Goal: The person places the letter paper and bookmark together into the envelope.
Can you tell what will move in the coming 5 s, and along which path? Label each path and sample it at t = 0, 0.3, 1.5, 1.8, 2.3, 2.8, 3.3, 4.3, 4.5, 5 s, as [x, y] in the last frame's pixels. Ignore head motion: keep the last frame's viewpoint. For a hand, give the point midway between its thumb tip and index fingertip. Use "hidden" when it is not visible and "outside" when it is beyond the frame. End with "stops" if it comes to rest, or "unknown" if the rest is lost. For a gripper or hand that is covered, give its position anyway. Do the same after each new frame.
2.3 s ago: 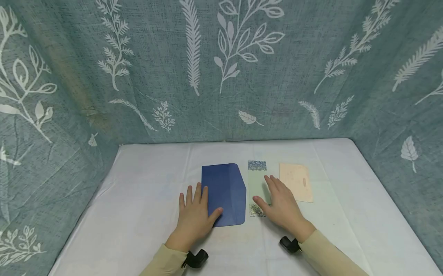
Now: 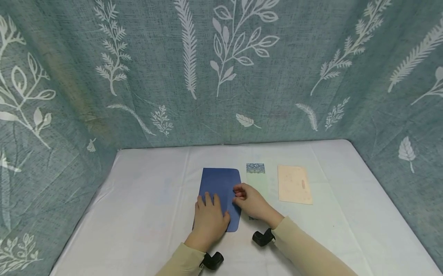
right hand: [224, 192] [225, 192] [218, 188] [218, 188] [218, 187] [220, 187] [230, 179] [238, 162] [239, 163] [245, 165]

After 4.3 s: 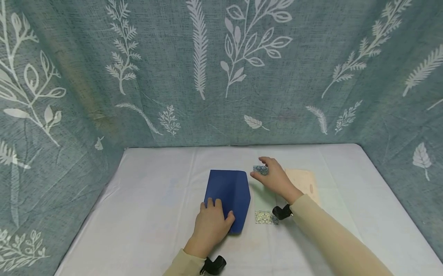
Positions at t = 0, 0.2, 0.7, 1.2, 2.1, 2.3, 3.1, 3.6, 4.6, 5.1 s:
cream letter paper: [303, 186] [303, 186] [303, 186] [303, 186] [301, 189] [302, 190] [304, 193] [304, 184] [280, 179] [274, 183]
right hand: [245, 164] [247, 165] [252, 167] [259, 168] [286, 176] [290, 177] [302, 178] [304, 163] [283, 157] [277, 160]

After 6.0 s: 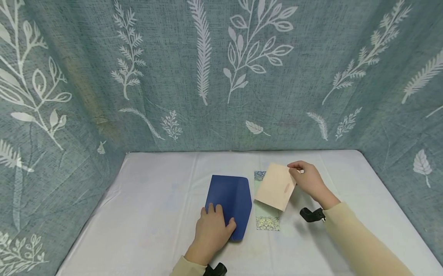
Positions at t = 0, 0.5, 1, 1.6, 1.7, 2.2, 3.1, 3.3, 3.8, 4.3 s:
cream letter paper: [276, 186] [274, 186] [279, 187] [282, 186] [282, 186] [286, 184] [268, 184] [265, 186] [257, 194] [252, 197]
right hand: [279, 166] [276, 165] [280, 165] [283, 165] [284, 164] [289, 164] [273, 166] [270, 168] [260, 174] [256, 177]

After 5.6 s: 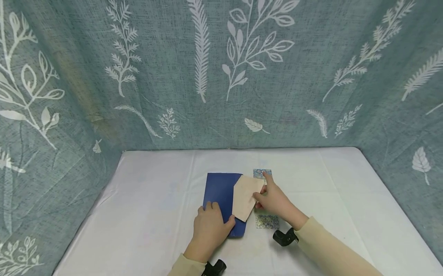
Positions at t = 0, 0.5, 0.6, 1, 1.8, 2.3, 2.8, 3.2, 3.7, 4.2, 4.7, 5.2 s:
cream letter paper: [246, 197] [244, 197] [243, 199] [242, 199] [242, 200] [240, 199] [240, 198] [241, 198] [241, 200] [242, 203] stops
right hand: [249, 180] [246, 182] [244, 183] [244, 185] [245, 188] [243, 184] [242, 182] [242, 182] [243, 183] [242, 185] stops

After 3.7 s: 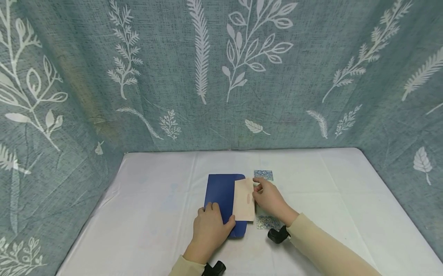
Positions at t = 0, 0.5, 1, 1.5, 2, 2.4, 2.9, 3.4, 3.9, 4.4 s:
cream letter paper: [242, 200] [243, 203] [242, 204] [241, 204] [239, 204] [237, 204] stops
right hand: [243, 183] [243, 185] [244, 187] [242, 187] [237, 187] [234, 188] [229, 188] [227, 189] [227, 188] [233, 188]

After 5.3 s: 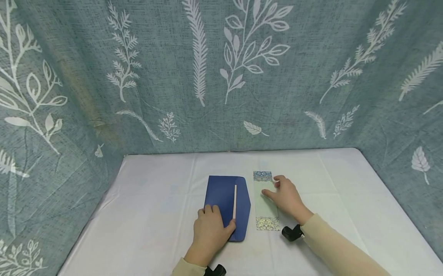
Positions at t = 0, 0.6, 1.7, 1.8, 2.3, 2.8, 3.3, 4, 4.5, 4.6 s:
pale green bookmark with glittery ends: [265, 200] [265, 200] [265, 200] [265, 200] [264, 203] [274, 198] [275, 194] [260, 187] [256, 177] [254, 178]
right hand: [259, 182] [260, 183] [256, 184] [256, 185] [263, 185] [270, 180] [273, 176] [268, 173] [262, 171] [261, 171]

